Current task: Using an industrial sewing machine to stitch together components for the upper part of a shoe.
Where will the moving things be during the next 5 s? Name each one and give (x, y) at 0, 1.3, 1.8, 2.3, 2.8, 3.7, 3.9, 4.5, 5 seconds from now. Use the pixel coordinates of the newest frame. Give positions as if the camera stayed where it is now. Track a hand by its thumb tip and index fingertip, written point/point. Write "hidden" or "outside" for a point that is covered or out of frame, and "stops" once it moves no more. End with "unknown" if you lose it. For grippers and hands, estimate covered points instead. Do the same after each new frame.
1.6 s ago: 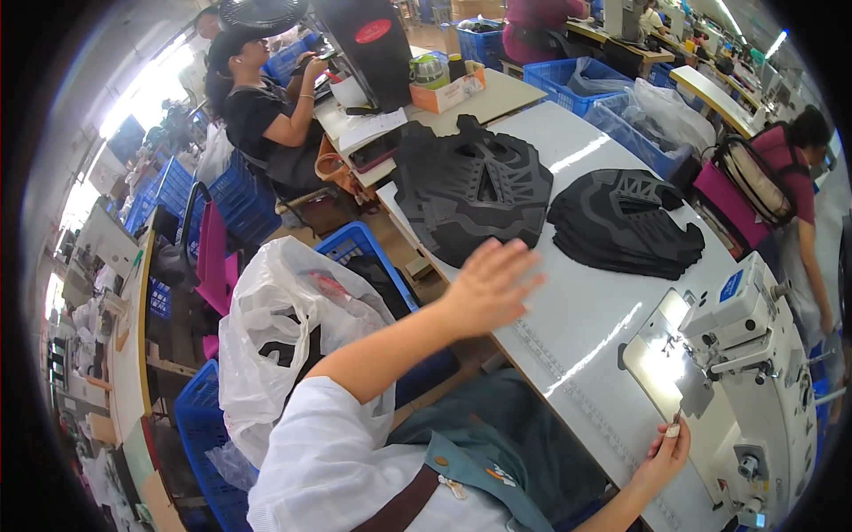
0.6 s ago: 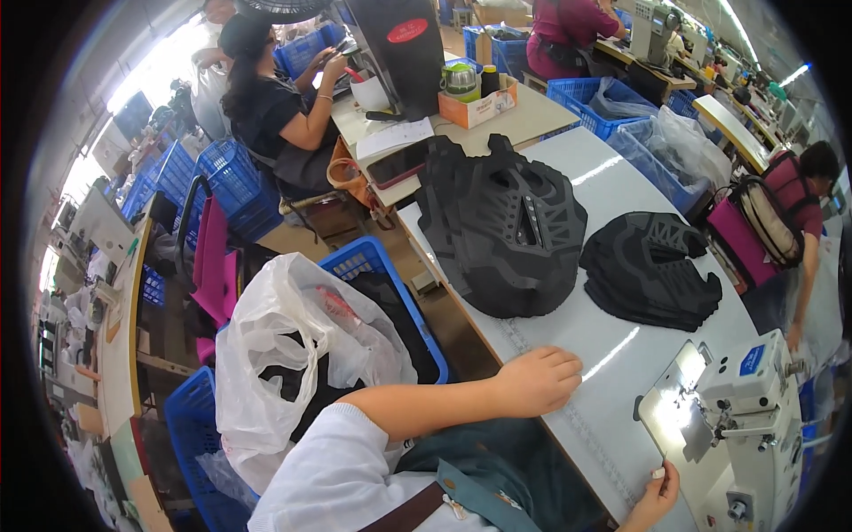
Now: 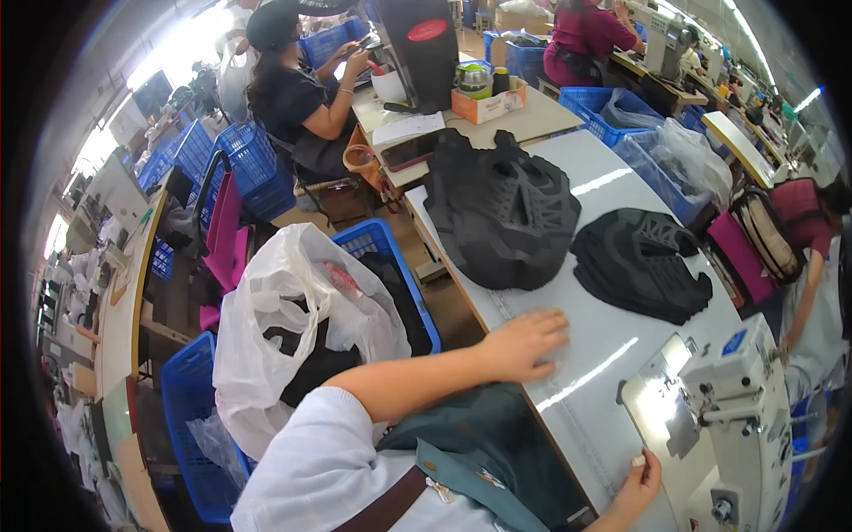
black shoe upper with grey pattern: (642, 258) (649, 253) (647, 251) (655, 257) (658, 285) (592, 454) (576, 445) stops
left hand: (551, 363)/(565, 339) (624, 228)/(605, 201) (613, 211)/(605, 196) (633, 208)/(641, 200) (629, 263)/(659, 258) (625, 405)/(632, 401) (628, 403)/(627, 396) (641, 390)/(636, 380) (641, 390)/(637, 382)
right hand: (640, 456)/(646, 448) (655, 486)/(672, 477) (657, 487)/(672, 478) (664, 490)/(678, 479) (660, 490)/(676, 480) (631, 484)/(646, 475) (637, 450)/(643, 450) (651, 420)/(651, 422) (649, 416)/(648, 416)

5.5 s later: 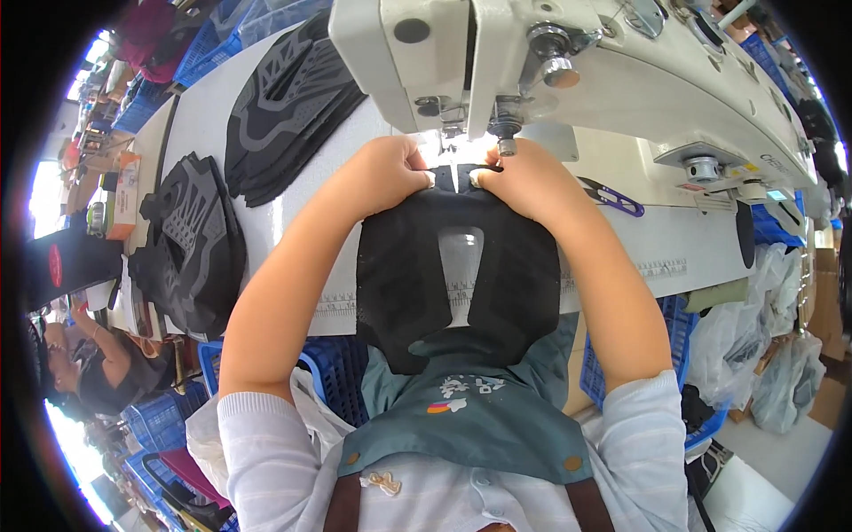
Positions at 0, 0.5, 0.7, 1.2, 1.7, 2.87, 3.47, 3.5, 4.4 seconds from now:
black shoe upper with grey pattern: (459, 263) (457, 257) (472, 264) (480, 263) (455, 260) (460, 256) (459, 250) stops
left hand: (427, 181)/(413, 176) (426, 174)/(414, 173) (437, 175)/(423, 176) (442, 164)/(442, 162) (429, 164)/(423, 163) (426, 156)/(419, 152) (428, 148)/(426, 130) stops
right hand: (479, 178)/(491, 167) (476, 174)/(497, 161) (487, 176)/(511, 165) (502, 162)/(515, 151) (485, 166)/(508, 167) (473, 165)/(493, 158) (485, 159)/(498, 153) (486, 158)/(498, 152) (491, 157)/(503, 164)

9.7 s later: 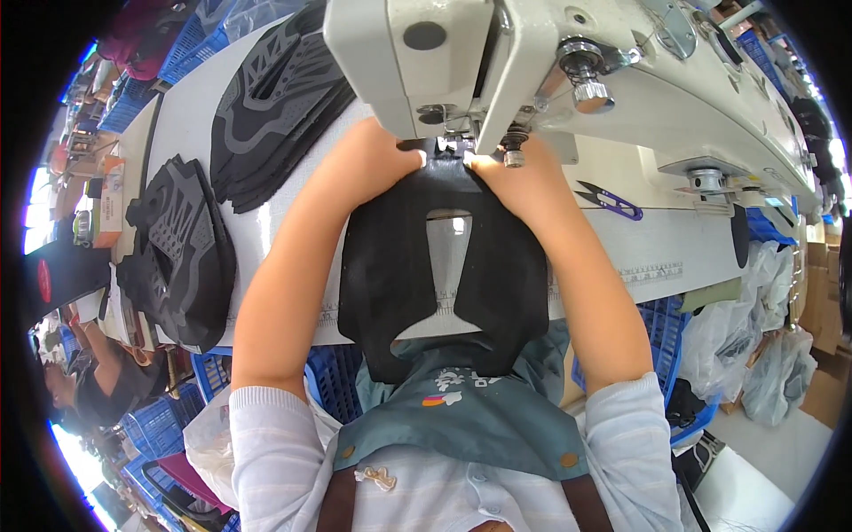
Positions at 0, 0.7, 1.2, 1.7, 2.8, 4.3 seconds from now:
black shoe upper with grey pattern: (447, 257) (440, 283) (439, 297) (435, 277) (176, 245) (176, 245)
black shoe upper with grey pattern: (276, 104) (276, 104) (276, 104) (276, 104) (280, 77) (455, 293)
left hand: (418, 150)/(416, 133) (410, 238)/(402, 217) (378, 295)/(398, 262) (343, 287)/(350, 252) (260, 100)/(234, 103) (416, 211)/(410, 194)
right hand: (482, 156)/(492, 151) (479, 240)/(485, 216) (488, 289)/(483, 287) (497, 278)/(504, 260) (546, 229)/(540, 211) (495, 203)/(503, 198)

